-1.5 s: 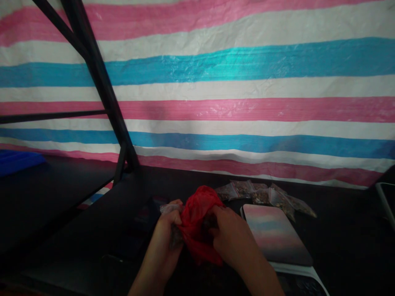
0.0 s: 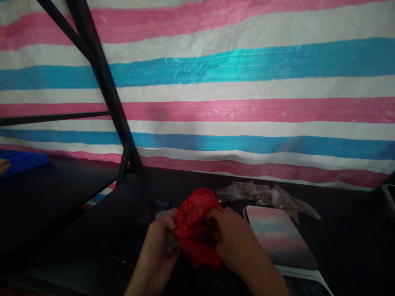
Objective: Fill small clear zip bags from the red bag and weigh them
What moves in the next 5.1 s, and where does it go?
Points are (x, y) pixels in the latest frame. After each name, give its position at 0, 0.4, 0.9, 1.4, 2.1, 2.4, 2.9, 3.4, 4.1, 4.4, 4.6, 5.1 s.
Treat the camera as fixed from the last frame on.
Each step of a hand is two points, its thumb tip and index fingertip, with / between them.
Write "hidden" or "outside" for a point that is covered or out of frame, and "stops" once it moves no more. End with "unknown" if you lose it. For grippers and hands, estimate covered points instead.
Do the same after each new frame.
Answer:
red plastic bag: (197, 224) (197, 223) (208, 219) (187, 219) (187, 219) (187, 219) (187, 219) (187, 219) (210, 227) (211, 230) (213, 232) (217, 230)
small clear zip bag: (170, 234) (164, 212) (176, 212) (199, 219) (208, 219) (209, 221) (206, 218) (208, 220) (199, 226) (202, 229) (202, 229) (207, 227)
left hand: (180, 227)/(175, 222) (182, 218)/(172, 212) (187, 205)/(177, 192) (205, 209)/(195, 195) (210, 224)/(205, 203) (213, 224)/(207, 204) (211, 226)/(207, 202) (214, 227)/(210, 201) (207, 226)/(207, 216) (199, 232)/(206, 215) (198, 230)/(205, 212) (210, 230)/(215, 221)
right hand: (223, 240)/(206, 226) (223, 234)/(208, 222) (224, 229)/(212, 217) (224, 235)/(206, 226) (220, 227)/(198, 214) (224, 225)/(192, 214) (217, 217)/(193, 214) (218, 222)/(196, 218) (234, 242)/(213, 236) (238, 238)/(216, 226) unknown

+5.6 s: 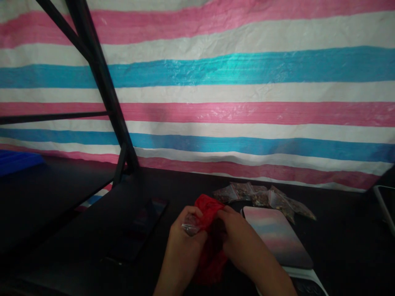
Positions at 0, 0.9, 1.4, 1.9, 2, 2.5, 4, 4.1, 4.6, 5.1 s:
red plastic bag: (210, 237) (203, 240) (200, 244) (199, 243) (197, 243) (195, 242) (195, 240) (194, 240) (193, 242) (190, 242)
small clear zip bag: (191, 226) (179, 224) (177, 224) (174, 223) (173, 222) (171, 222) (169, 224) (169, 224) (167, 223) (165, 223)
left hand: (204, 233)/(202, 219) (197, 230)/(192, 214) (196, 227)/(189, 213) (194, 227)/(187, 213) (194, 227)/(187, 212) (192, 226)/(186, 212) (191, 218)/(184, 214) (192, 220)/(185, 215) (189, 223)/(183, 215) (188, 219)/(177, 213)
right hand: (228, 238)/(208, 223) (214, 235)/(203, 225) (210, 236)/(196, 229) (212, 234)/(197, 227) (211, 235)/(196, 226) (209, 233)/(194, 219) (210, 243)/(198, 227) (210, 242)/(197, 227) (207, 234)/(198, 219) (208, 243)/(195, 224)

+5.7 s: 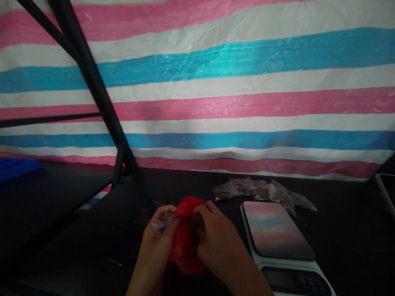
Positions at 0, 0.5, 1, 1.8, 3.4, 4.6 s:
red plastic bag: (187, 235) (188, 233) (188, 234) (193, 238) (194, 241) (200, 238)
small clear zip bag: (162, 223) (162, 223) (165, 223) (169, 222) (169, 221) (173, 222)
right hand: (205, 236)/(191, 223) (203, 234)/(189, 220) (207, 239)/(193, 222) (209, 241)/(197, 223) (212, 247)/(197, 232) (217, 236)/(196, 222)

